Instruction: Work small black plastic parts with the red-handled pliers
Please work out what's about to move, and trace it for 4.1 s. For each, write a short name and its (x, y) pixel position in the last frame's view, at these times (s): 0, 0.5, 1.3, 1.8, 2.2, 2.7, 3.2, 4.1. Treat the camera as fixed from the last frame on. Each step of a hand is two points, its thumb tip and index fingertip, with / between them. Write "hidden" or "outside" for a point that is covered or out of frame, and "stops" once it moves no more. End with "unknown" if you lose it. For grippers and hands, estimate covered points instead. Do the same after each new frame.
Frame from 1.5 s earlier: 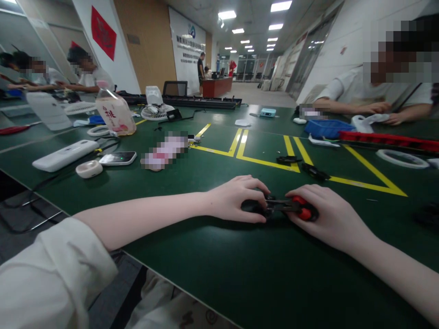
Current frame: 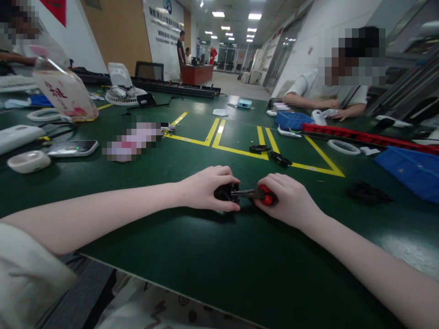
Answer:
red-handled needle-nose pliers: (259, 195) (259, 194) (259, 195) (259, 193) (259, 193) (289, 175) (266, 180) (271, 182)
small black plastic part: (227, 194) (227, 195) (227, 194) (227, 193) (227, 193) (228, 192) (214, 173) (216, 175)
left hand: (237, 210)/(241, 186) (236, 212)/(241, 186) (237, 212)/(241, 185) (237, 210)/(240, 186) (236, 211)/(241, 184) (237, 208)/(242, 182) (223, 184)/(223, 164) (224, 186)/(226, 164)
right hand: (257, 196)/(258, 192) (256, 196)/(256, 189) (257, 197)/(260, 194) (257, 195)/(260, 190) (256, 196)/(258, 189) (269, 177)/(269, 176) (262, 180)/(265, 174) (275, 192)/(280, 174)

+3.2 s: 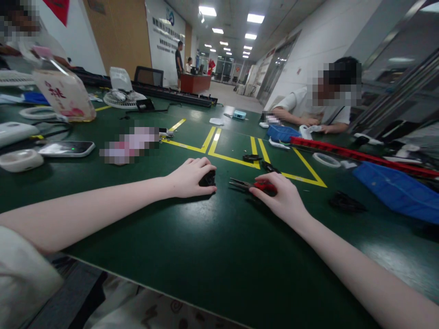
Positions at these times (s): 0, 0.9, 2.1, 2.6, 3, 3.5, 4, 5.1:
red-handled needle-nose pliers: (257, 187) (261, 189) (263, 189) (253, 198) (253, 198) (254, 197) (254, 198) (252, 202)
small black plastic part: (209, 179) (210, 181) (215, 189) stops
left hand: (217, 190)/(218, 170) (218, 192)/(220, 171) (223, 204)/(227, 177) (222, 207)/(229, 181) (223, 207)/(230, 182) (223, 204)/(230, 182) (224, 202)/(229, 182) (222, 208)/(233, 175)
right hand: (253, 187)/(256, 182) (264, 199)/(270, 182) (262, 198)/(269, 182) (254, 208)/(258, 188) (254, 209)/(257, 189) (255, 206)/(259, 188) (255, 206)/(257, 189) (255, 211)/(255, 191)

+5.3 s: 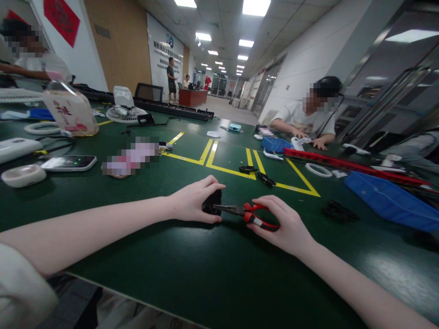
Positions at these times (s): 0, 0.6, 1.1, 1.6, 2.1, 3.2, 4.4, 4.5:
red-handled needle-nose pliers: (248, 214) (248, 214) (249, 218) (249, 219) (250, 212) (258, 199) (250, 201) (251, 201)
small black plastic part: (213, 203) (212, 205) (211, 208) (211, 211) (212, 208) (212, 198) (208, 194) (209, 193)
left hand: (219, 220)/(228, 187) (220, 222)/(223, 194) (219, 225)/(225, 196) (218, 228)/(223, 206) (221, 220)/(223, 203) (221, 203)/(222, 202) (219, 199)/(217, 200) (219, 199)/(217, 200)
right hand: (251, 223)/(251, 203) (251, 223)/(251, 201) (252, 224)/(254, 203) (252, 227)/(253, 206) (253, 220)/(257, 198) (261, 207)/(264, 188) (253, 208)/(254, 190) (255, 208)/(254, 189)

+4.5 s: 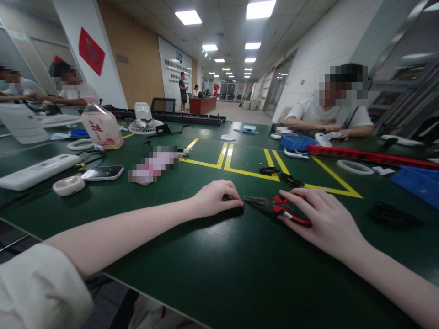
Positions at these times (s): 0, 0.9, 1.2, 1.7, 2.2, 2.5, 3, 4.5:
red-handled needle-nose pliers: (279, 207) (282, 211) (286, 205) (280, 215) stops
small black plastic part: (230, 198) (238, 208) (238, 210) (237, 209) (237, 209) (238, 209) (237, 211) (237, 215)
left hand: (242, 204)/(240, 206) (243, 206)/(242, 211) (244, 214)/(244, 210) (242, 218)/(249, 202) (243, 217)/(251, 206) (244, 216)/(251, 204) (245, 220)/(249, 203) (247, 229)/(246, 216)
right hand: (284, 214)/(280, 193) (288, 219)/(288, 199) (289, 216)/(288, 197) (284, 225)/(281, 206) (281, 225)/(278, 205) (280, 226)/(280, 210) stops

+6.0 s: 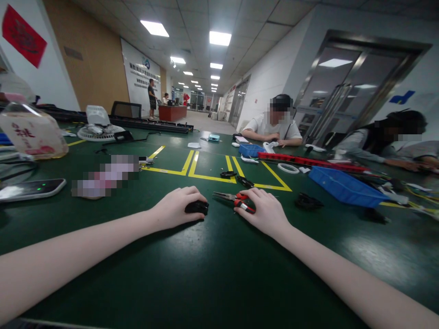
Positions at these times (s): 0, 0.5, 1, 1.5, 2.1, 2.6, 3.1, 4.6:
red-handled needle-nose pliers: (238, 200) (238, 200) (237, 200) (238, 202) (228, 199) (238, 203) stops
small black plastic part: (197, 208) (202, 207) (201, 212) (198, 210) (202, 212) (201, 214) (200, 230) (205, 232)
left hand: (203, 215)/(206, 203) (203, 205)/(206, 207) (200, 206)/(198, 207) (202, 216)/(206, 202) (200, 214)/(210, 209) (202, 211)/(209, 201) (208, 220)/(213, 212) (207, 242)/(217, 226)
right hand: (237, 207)/(239, 196) (236, 206)/(239, 197) (240, 201)/(239, 193) (239, 206)/(235, 198) (230, 219)/(223, 211) (225, 230)/(218, 233) (228, 227)/(226, 229) (223, 228)/(219, 227)

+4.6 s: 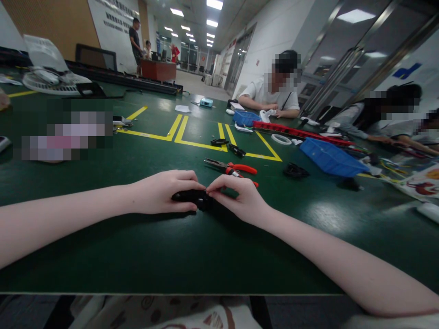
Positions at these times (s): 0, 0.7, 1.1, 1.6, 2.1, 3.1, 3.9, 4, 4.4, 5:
red-handled needle-nose pliers: (230, 169) (230, 169) (230, 169) (229, 170) (229, 165) (223, 173) (221, 176) (221, 176) (222, 176) (225, 177)
small black plastic part: (193, 197) (192, 196) (192, 195) (195, 194) (191, 180) stops
left hand: (195, 207)/(207, 192) (196, 205)/(206, 192) (195, 204)/(206, 190) (194, 198)/(204, 187) (192, 184)/(196, 173) (187, 178)/(190, 171) (185, 177)/(189, 172) (185, 178)/(189, 172) (185, 177)/(190, 172) (186, 179)/(194, 173)
right hand: (212, 193)/(208, 193) (211, 198)/(204, 199) (210, 196)/(203, 198) (224, 180)/(221, 164) (228, 170)/(232, 163) (220, 181)/(224, 167) (219, 184)/(222, 173) (219, 184)/(222, 173) (219, 184)/(222, 173) (221, 186)/(226, 175)

